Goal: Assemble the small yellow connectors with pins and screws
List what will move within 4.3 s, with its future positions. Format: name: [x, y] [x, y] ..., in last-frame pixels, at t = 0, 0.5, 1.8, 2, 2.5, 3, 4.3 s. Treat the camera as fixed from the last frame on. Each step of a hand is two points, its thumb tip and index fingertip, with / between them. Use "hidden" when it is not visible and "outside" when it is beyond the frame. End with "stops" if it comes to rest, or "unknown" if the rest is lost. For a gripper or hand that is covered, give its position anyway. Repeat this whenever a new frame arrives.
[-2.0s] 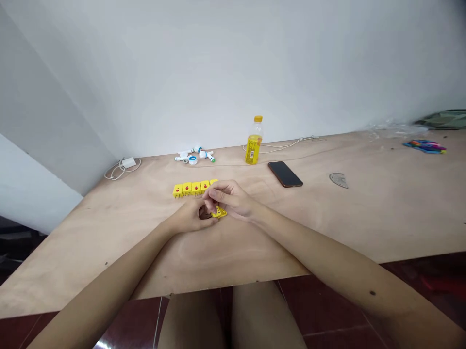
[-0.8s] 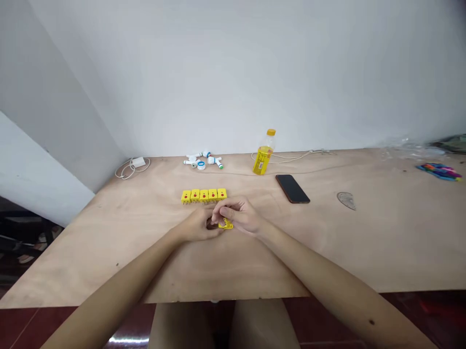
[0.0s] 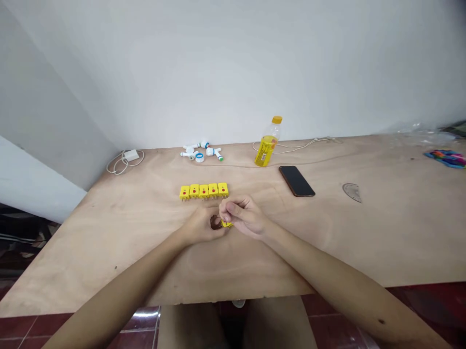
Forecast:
left hand: [224, 228]/[218, 224] [221, 232]/[216, 232] [224, 226]/[229, 213] [227, 228]/[230, 214] [227, 226]/[228, 217] stops
right hand: [228, 204]/[223, 213] [227, 206]/[220, 219] [239, 182]/[238, 197] [235, 187]/[234, 201] [233, 191]/[232, 205] [233, 190]/[233, 204] [230, 200]/[221, 208]

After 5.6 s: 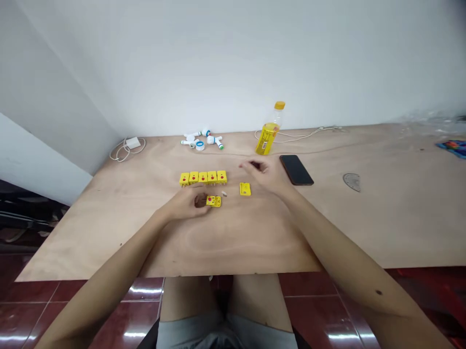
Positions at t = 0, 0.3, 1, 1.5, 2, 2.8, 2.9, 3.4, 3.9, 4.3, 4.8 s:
small metal pin: [224, 194] [224, 194] [224, 194] [223, 188] [222, 182] stops
left hand: [209, 208]/[216, 197] [216, 190]/[216, 190] [217, 191]/[218, 195] [221, 189]/[220, 194] [221, 184]/[220, 183] [228, 186]/[222, 185] [228, 186]/[222, 185] [229, 188]/[223, 187] [225, 189]/[222, 190] [227, 186]/[214, 186] [214, 192]/[214, 192]
right hand: [241, 164]/[241, 169] [226, 193]/[224, 196] [226, 197]/[226, 201] [228, 197]/[228, 202] [227, 192]/[227, 195] [229, 186]/[226, 184] [229, 186]/[227, 184] [228, 188]/[223, 182] [228, 189]/[222, 185] [227, 186]/[221, 188] [229, 181]/[227, 185]

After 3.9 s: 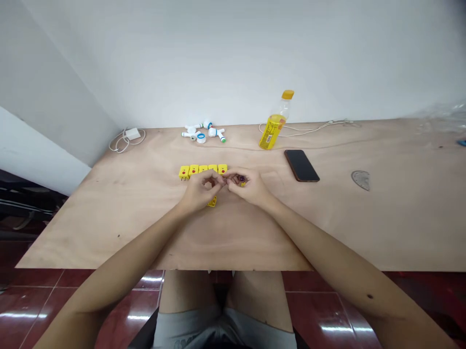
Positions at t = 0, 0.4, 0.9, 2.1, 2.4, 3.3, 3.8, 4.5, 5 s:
small metal pin: [225, 181] [224, 179] [225, 177] [224, 180] [224, 180] [225, 178] [224, 180] [223, 183] [220, 192]
left hand: [225, 183]/[222, 184] [227, 180]/[214, 180] [214, 186]/[215, 186] [223, 176]/[223, 178] [223, 177]/[223, 179] [226, 182]/[224, 180] [224, 183]/[222, 181] [205, 208]/[209, 202] [211, 207]/[216, 190]
right hand: [229, 183]/[222, 179] [227, 180]/[222, 182] [230, 175]/[228, 179] [228, 179]/[226, 183] [228, 179]/[226, 183] [228, 179]/[225, 182] [227, 180]/[225, 184] [226, 181]/[225, 185] [224, 190]/[221, 194]

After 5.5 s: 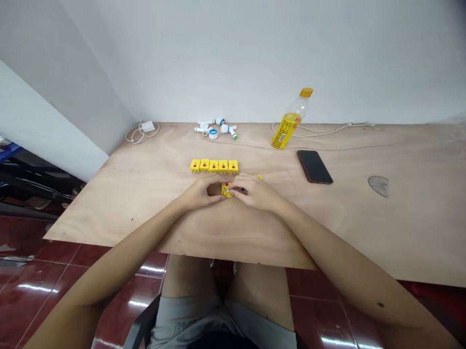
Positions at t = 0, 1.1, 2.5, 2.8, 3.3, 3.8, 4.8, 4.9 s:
small screwdriver: [256, 176] [256, 176] [256, 176] [256, 176] [256, 176] [256, 176] [252, 178] [241, 174]
left hand: [225, 197]/[230, 183] [225, 197]/[228, 189] [224, 197]/[226, 193] [224, 197]/[226, 193] [224, 193]/[226, 194] [224, 193]/[227, 194] [226, 194]/[223, 197] [225, 194]/[223, 196]
right hand: [231, 190]/[228, 193] [230, 192]/[229, 196] [231, 192]/[230, 196] [231, 192]/[231, 196] [231, 192]/[230, 197] [231, 193]/[232, 198] [256, 141]/[244, 155] [251, 138]/[241, 159]

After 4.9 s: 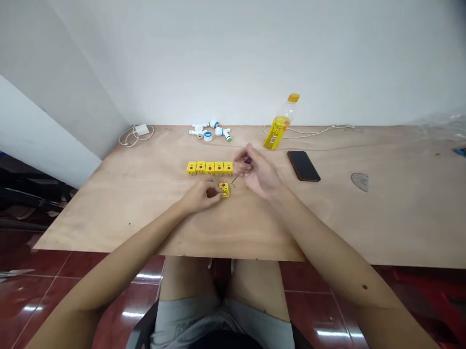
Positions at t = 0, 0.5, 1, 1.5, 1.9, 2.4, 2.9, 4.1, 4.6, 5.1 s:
small screwdriver: [237, 174] [232, 178] [231, 179] [229, 180] [227, 181] hidden hidden hidden hidden hidden
right hand: [246, 141]/[237, 161] [235, 154]/[228, 173] [234, 155]/[229, 173] [234, 156]/[227, 175] [230, 164]/[224, 175] [225, 170]/[219, 177] [226, 170]/[218, 177] [226, 166]/[218, 176] [227, 166]/[219, 175] [220, 175]/[218, 182]

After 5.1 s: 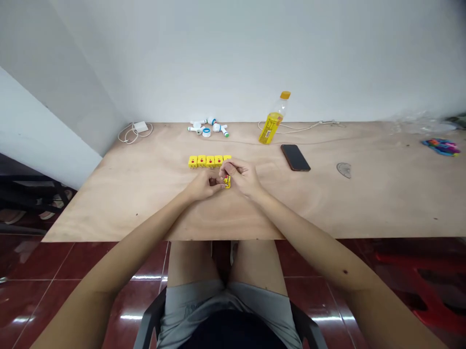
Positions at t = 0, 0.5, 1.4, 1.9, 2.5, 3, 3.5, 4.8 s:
left hand: [226, 186]/[220, 188] [227, 186]/[222, 189] [226, 186]/[223, 189] [226, 187]/[220, 190] [227, 185]/[223, 189] [227, 185]/[223, 188] [225, 185]/[220, 188] [223, 188]/[226, 176]
right hand: [224, 164]/[220, 172] [227, 160]/[223, 166] [236, 154]/[230, 163] [235, 156]/[229, 170] [237, 142]/[233, 160] [237, 144]/[232, 163] [232, 151]/[228, 167] [228, 154]/[221, 163]

